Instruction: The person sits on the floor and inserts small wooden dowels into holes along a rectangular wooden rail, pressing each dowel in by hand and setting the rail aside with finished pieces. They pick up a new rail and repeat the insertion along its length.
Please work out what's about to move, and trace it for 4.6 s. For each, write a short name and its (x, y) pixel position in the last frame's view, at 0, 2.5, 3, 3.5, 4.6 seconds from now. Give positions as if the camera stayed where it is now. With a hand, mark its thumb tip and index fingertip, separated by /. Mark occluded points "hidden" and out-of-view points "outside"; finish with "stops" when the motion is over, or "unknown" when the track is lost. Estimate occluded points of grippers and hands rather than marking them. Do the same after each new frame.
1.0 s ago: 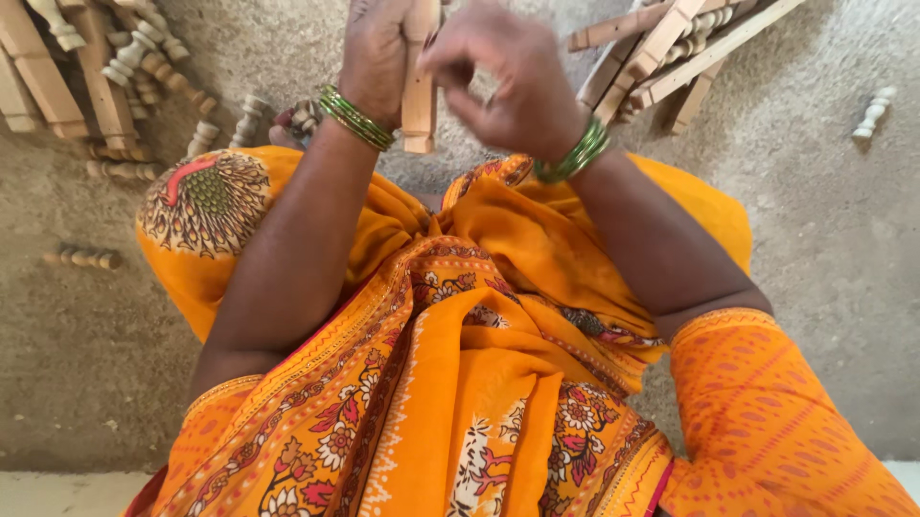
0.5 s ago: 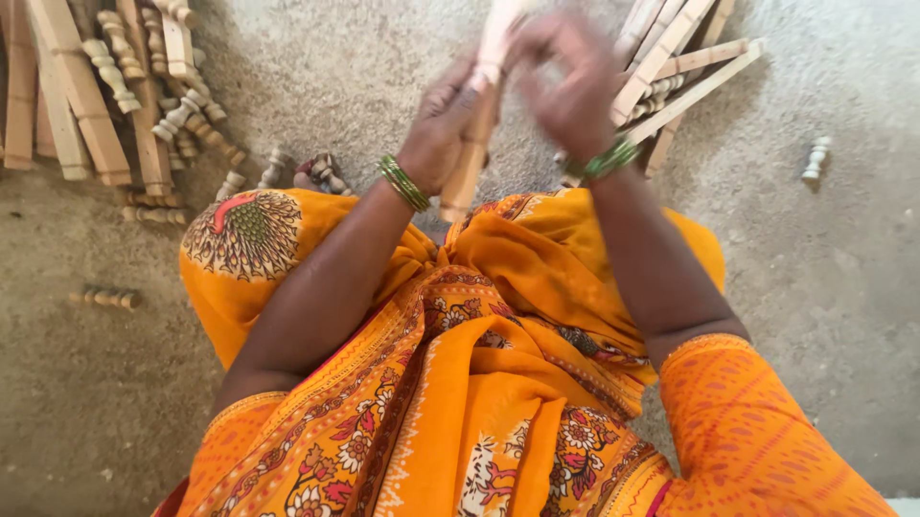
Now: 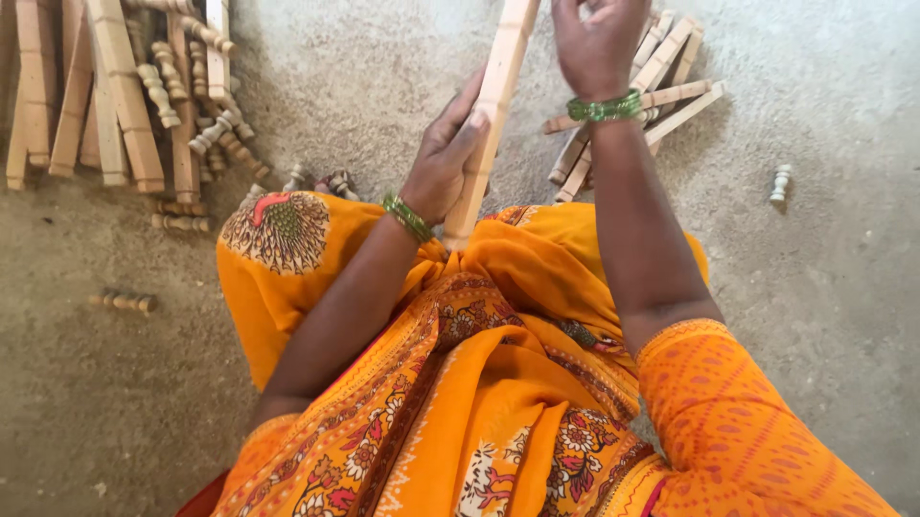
light wooden rail: (494, 98) (495, 142) (480, 139) (496, 147) (491, 145)
left hand: (482, 117)/(482, 67) (489, 138)/(493, 93) (471, 126)/(475, 88) (488, 144)/(494, 104) (481, 138)/(485, 96)
right hand: outside (539, 82)/(536, 90) (475, 188)/(472, 191) (543, 89)/(537, 94) (516, 105)/(511, 107)

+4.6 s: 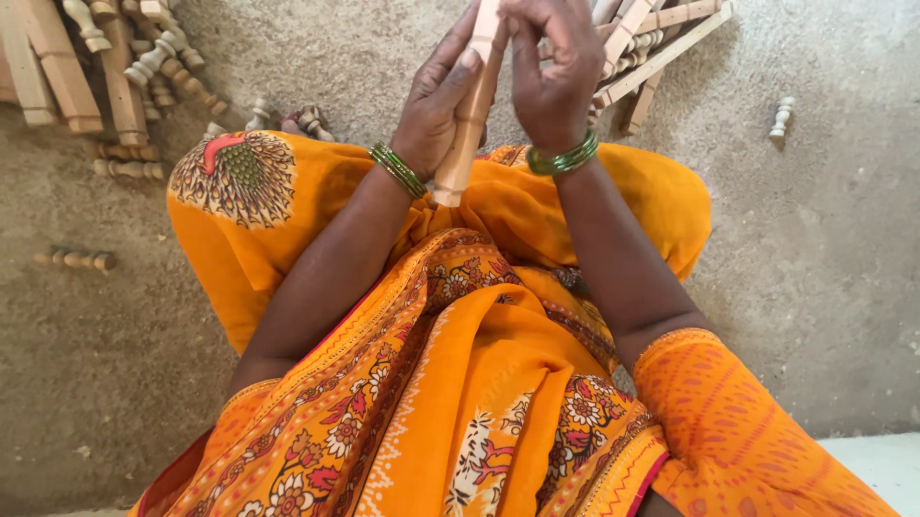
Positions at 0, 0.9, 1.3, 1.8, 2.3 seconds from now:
light wooden rail: (480, 69) (420, 55) (483, 86) (500, 100) (462, 79)
left hand: (469, 60)/(473, 9) (404, 20)/(415, 2) (481, 79)/(484, 35) (490, 94)/(503, 59) (466, 72)/(478, 65)
right hand: (510, 17)/(504, 21) (449, 126)/(441, 128) (516, 42)/(513, 40) (577, 23)/(571, 26) (500, 55)/(497, 58)

